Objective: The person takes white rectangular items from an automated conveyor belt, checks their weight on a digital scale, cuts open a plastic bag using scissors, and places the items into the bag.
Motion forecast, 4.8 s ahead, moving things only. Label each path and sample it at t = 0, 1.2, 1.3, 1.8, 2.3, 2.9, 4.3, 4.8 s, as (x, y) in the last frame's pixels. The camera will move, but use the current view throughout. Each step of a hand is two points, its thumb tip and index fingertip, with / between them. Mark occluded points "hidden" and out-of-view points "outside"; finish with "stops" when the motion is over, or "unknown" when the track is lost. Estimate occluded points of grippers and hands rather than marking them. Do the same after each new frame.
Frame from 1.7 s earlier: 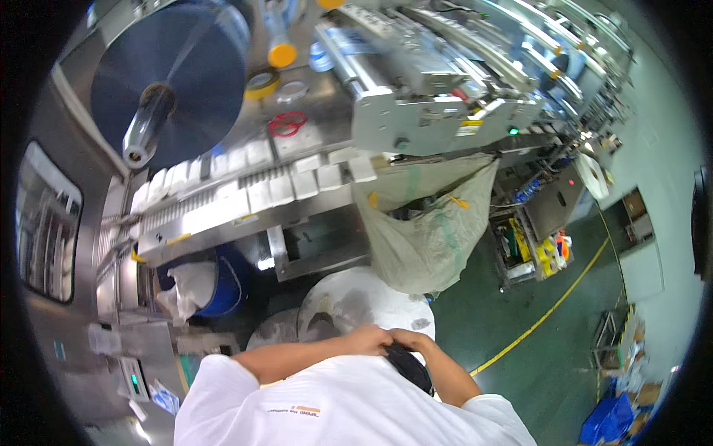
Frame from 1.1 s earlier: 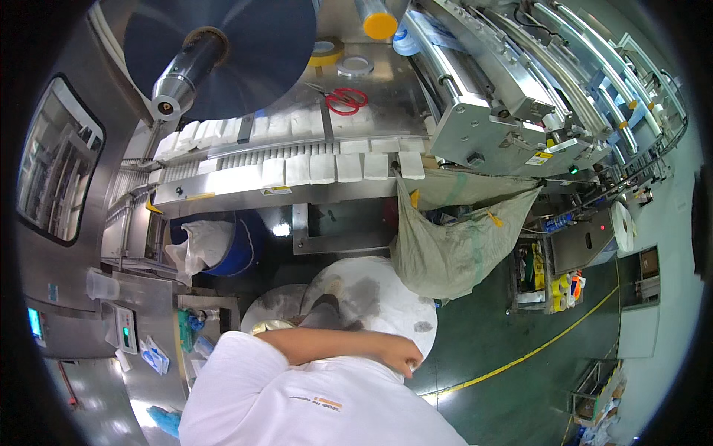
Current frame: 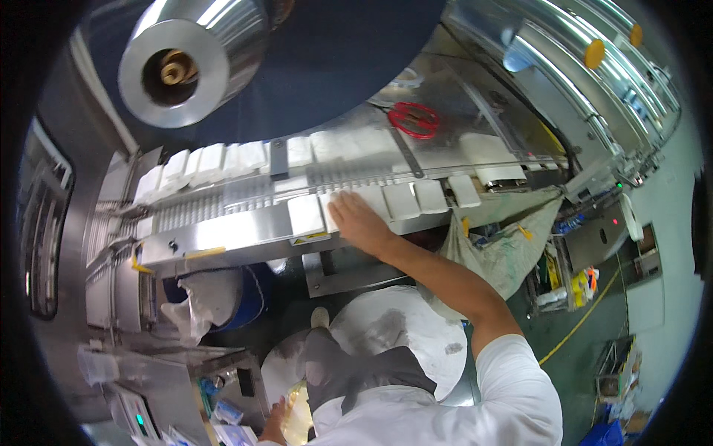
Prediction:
white folded wipe stack: (335, 211) (351, 281) (335, 301) (336, 308) (309, 283) (288, 192) hidden hidden
white folded wipe stack: hidden hidden hidden hidden hidden hidden (226, 191) (206, 292)
left hand: (285, 395)/(276, 403) (270, 318)/(263, 305) (297, 339)/(283, 295) (326, 317)/(318, 299) (298, 292)/(288, 269) (228, 196)/(210, 184) (207, 300)/(204, 286) (206, 303)/(195, 281)
right hand: (343, 224)/(334, 202) (372, 287)/(361, 271) (353, 302)/(343, 287) (353, 319)/(353, 300) (321, 287)/(321, 280) (306, 171)/(320, 174) (221, 186)/(238, 172) (208, 295)/(206, 273)

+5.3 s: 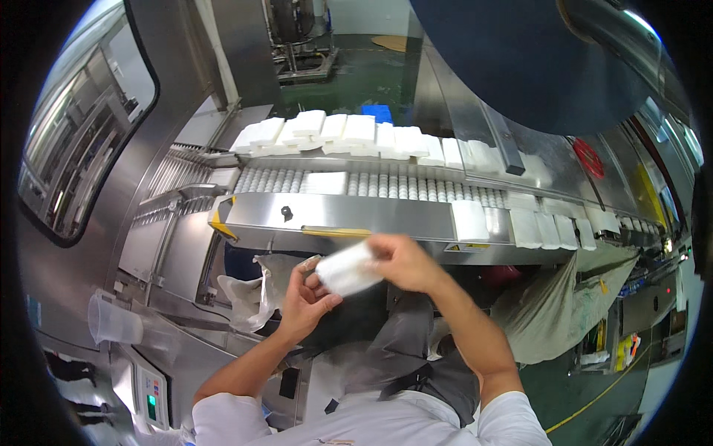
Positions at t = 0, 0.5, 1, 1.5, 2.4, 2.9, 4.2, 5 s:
white folded wipe stack: (349, 270) (373, 184) hidden hidden hidden hidden hidden hidden
crumpled light blue cap: hidden hidden hidden hidden hidden hidden outside (305, 429)
left hand: (339, 296)/(320, 262) (344, 308)/(330, 272) (353, 337)/(357, 303) (352, 375)/(347, 352) (375, 359)/(368, 352) (351, 366)/(351, 365) outside (293, 425)/(284, 421)
right hand: (363, 265)/(363, 255) (391, 179)/(399, 179) (495, 384)/(491, 391) (434, 426)/(429, 424) (469, 414)/(464, 413) (459, 430)/(458, 430) (273, 400)/(260, 396) (335, 412)/(317, 413)

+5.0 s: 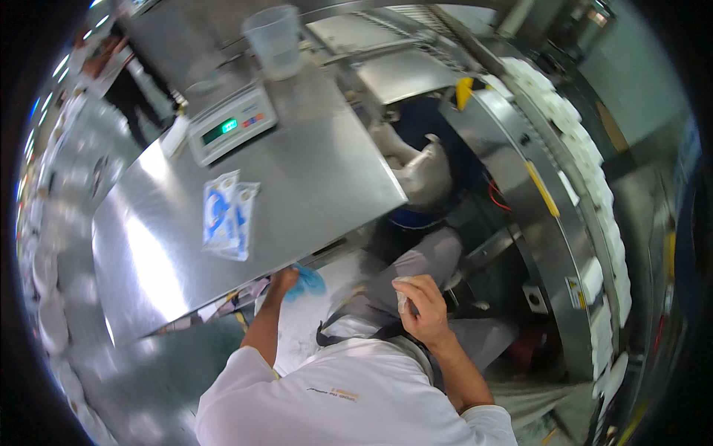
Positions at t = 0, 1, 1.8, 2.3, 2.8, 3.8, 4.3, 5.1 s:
crumpled light blue cap: (304, 283) (318, 249) (318, 249) hidden hidden hidden hidden hidden
blue and white plastic packet: (219, 209) (219, 209) (299, 149) (432, 242) (467, 307) (479, 305) (479, 332) (475, 340)
red-handled scissors: (660, 330) (660, 330) (660, 330) (660, 330) (660, 330) (660, 330) (660, 330) (653, 352)
left hand: (296, 270)/(292, 260) (322, 301)/(320, 283) (293, 176)/(290, 138) (400, 231)/(407, 222) (489, 269)/(476, 274) (474, 325)/(480, 306) (468, 348)/(481, 328) (459, 360)/(477, 337)
right hand: (405, 300)/(400, 285) (425, 281)/(424, 273) (412, 280)/(412, 266) (458, 267)/(467, 244) (480, 326)/(470, 328) (489, 356)/(487, 348) (654, 333)/(658, 328) (647, 352)/(649, 354)

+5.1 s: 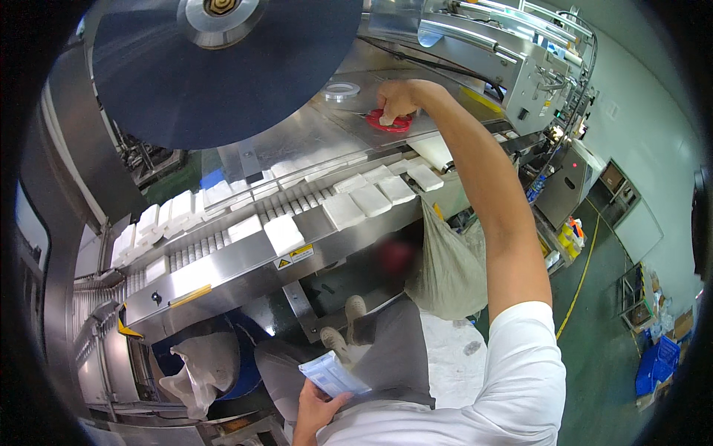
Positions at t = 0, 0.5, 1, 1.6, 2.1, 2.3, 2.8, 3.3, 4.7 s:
blue and white plastic packet: (333, 376) (333, 376) (336, 375) (337, 376) (336, 377) (337, 378) (333, 377) (330, 375) (278, 326)
red-handled scissors: (384, 119) (432, 112) (394, 138) (428, 125) (469, 143) (468, 140) (472, 138) (416, 136) (384, 350)
left hand: (350, 395)/(331, 372) (348, 394)/(331, 371) (352, 395)/(335, 370) (354, 396)/(334, 373) (353, 397)/(334, 373) (352, 397)/(333, 373) (348, 396)/(331, 373) (347, 394)/(328, 369) (302, 343)/(282, 328)
right hand: (388, 125)/(395, 118) (434, 120)/(441, 107) (387, 148)/(401, 133) (423, 126)/(437, 122) (459, 154)/(472, 152) (458, 153)/(471, 149) (468, 151)/(477, 146) (412, 149)/(432, 137) (376, 365)/(371, 341)

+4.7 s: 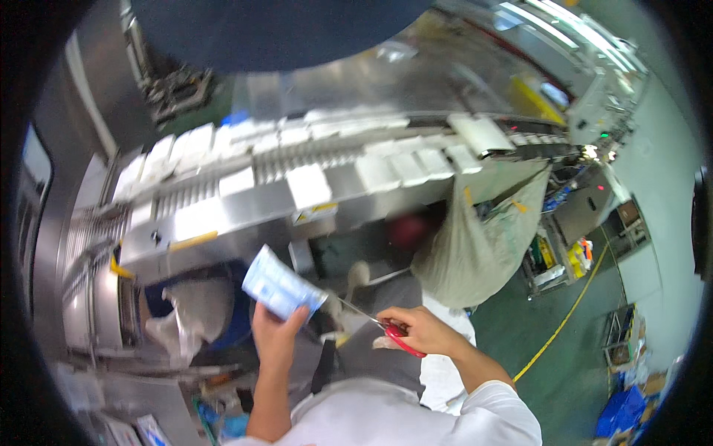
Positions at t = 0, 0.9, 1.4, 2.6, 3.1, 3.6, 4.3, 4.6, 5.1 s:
blue and white plastic packet: (282, 287) (307, 318) (319, 317) (337, 322) (318, 295) (348, 306) (330, 310) (306, 320) (323, 351)
red-handled scissors: (391, 330) (409, 92) stops
white folded wipe stack: hidden hidden hidden hidden hidden hidden (361, 298) (377, 289) (361, 310)
left hand: (305, 309)/(285, 289) (328, 341)/(309, 321) (337, 341)/(319, 320) (337, 302)/(336, 301) (293, 257)/(300, 260) (341, 282)/(345, 284) (312, 271)/(322, 276) (274, 275)/(284, 281) (344, 317)/(343, 310)
right hand: (380, 344)/(379, 318) (418, 76)/(421, 77) (479, 95)/(480, 104) (359, 308)/(356, 302) (369, 350)/(369, 347) (361, 308)/(366, 290) (379, 302)/(377, 287) (393, 283)/(383, 276) (374, 307)/(367, 301)

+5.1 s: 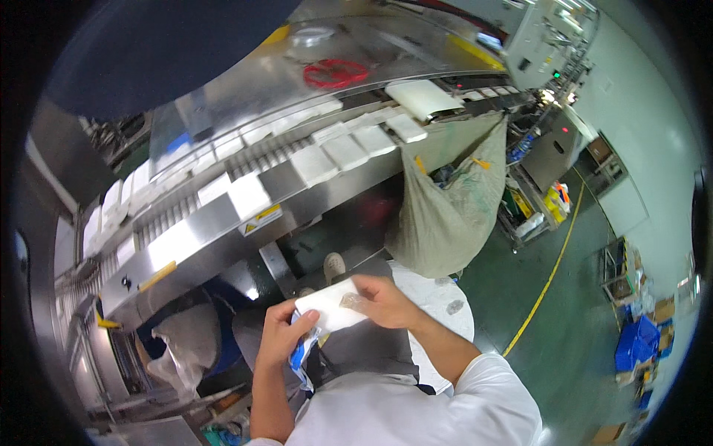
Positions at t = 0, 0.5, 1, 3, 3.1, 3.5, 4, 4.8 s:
blue and white plastic packet: (304, 355) (392, 275) (438, 178) hidden hidden hidden hidden hidden
white folded wipe stack: (332, 307) (299, 282) (279, 341) hidden hidden hidden hidden hidden
white folded wipe stack: hidden hidden hidden hidden hidden (210, 397) (268, 215) hidden
left hand: (316, 317)/(316, 309) (286, 293)/(288, 287) (262, 350)/(260, 345) unknown
right hand: (344, 302)/(337, 296) (394, 284)/(396, 286) (424, 184)/(426, 190) (321, 306)/(320, 296) (317, 309)/(319, 300) (250, 372)/(228, 352) (272, 215)/(270, 199) (248, 264)/(237, 257)

